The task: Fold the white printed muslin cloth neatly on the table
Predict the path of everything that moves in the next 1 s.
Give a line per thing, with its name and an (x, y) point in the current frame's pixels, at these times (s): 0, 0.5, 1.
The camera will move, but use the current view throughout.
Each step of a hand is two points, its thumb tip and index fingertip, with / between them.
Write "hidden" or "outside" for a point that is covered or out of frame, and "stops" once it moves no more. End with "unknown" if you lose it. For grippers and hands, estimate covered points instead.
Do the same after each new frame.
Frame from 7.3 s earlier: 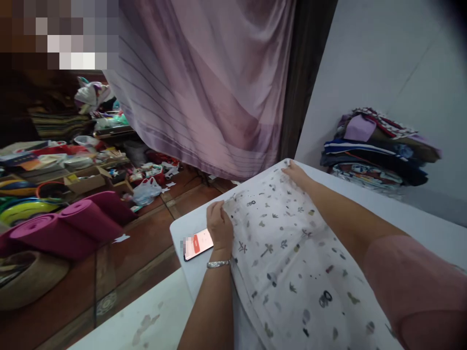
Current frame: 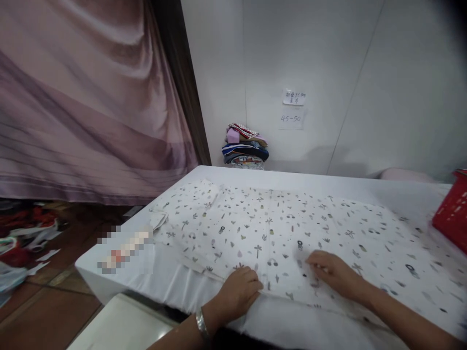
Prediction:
white printed muslin cloth: (292, 238) (273, 235) (269, 232)
left hand: (259, 294)/(260, 297) (252, 294)/(250, 294) (257, 284)/(254, 283)
right hand: (313, 264)/(307, 272) (273, 193)/(273, 193) (276, 188)/(278, 189)

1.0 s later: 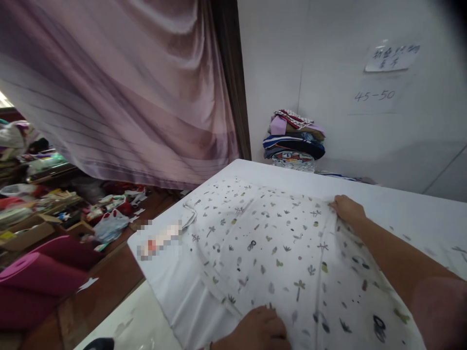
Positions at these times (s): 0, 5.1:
left hand: outside (279, 337)/(301, 349)
right hand: (333, 202)/(335, 204) outside

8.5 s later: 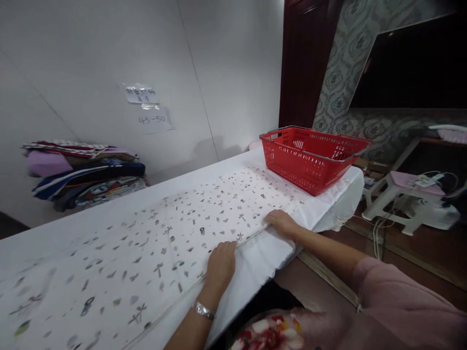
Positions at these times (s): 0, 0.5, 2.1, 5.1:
white printed muslin cloth: (171, 238) (172, 238) (166, 246) (154, 258)
left hand: (227, 253)/(235, 244) (226, 253)/(236, 242) (231, 256)/(239, 255) outside
right hand: (270, 223)/(266, 223) (304, 204)/(298, 203) (283, 198)/(279, 195) (169, 270)/(158, 257)

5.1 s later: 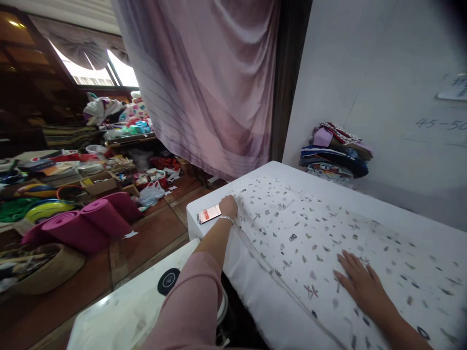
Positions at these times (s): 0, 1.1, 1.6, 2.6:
white printed muslin cloth: (343, 258) (429, 309) (434, 314) (425, 307)
left hand: (232, 202)/(232, 200) (310, 248)/(311, 241) (312, 245)/(313, 247) (282, 249)/(289, 237)
right hand: (338, 276)/(335, 253) (317, 242)/(311, 242) (317, 246)/(315, 247) (313, 244)/(311, 244)

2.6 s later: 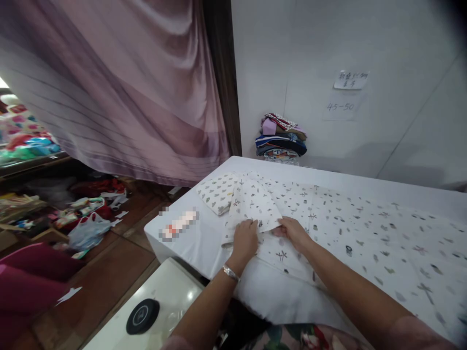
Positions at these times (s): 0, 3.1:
white printed muslin cloth: (347, 233) (423, 262)
left hand: (254, 234)/(258, 222) (322, 258)/(326, 245)
right hand: (276, 220)/(275, 220) outside

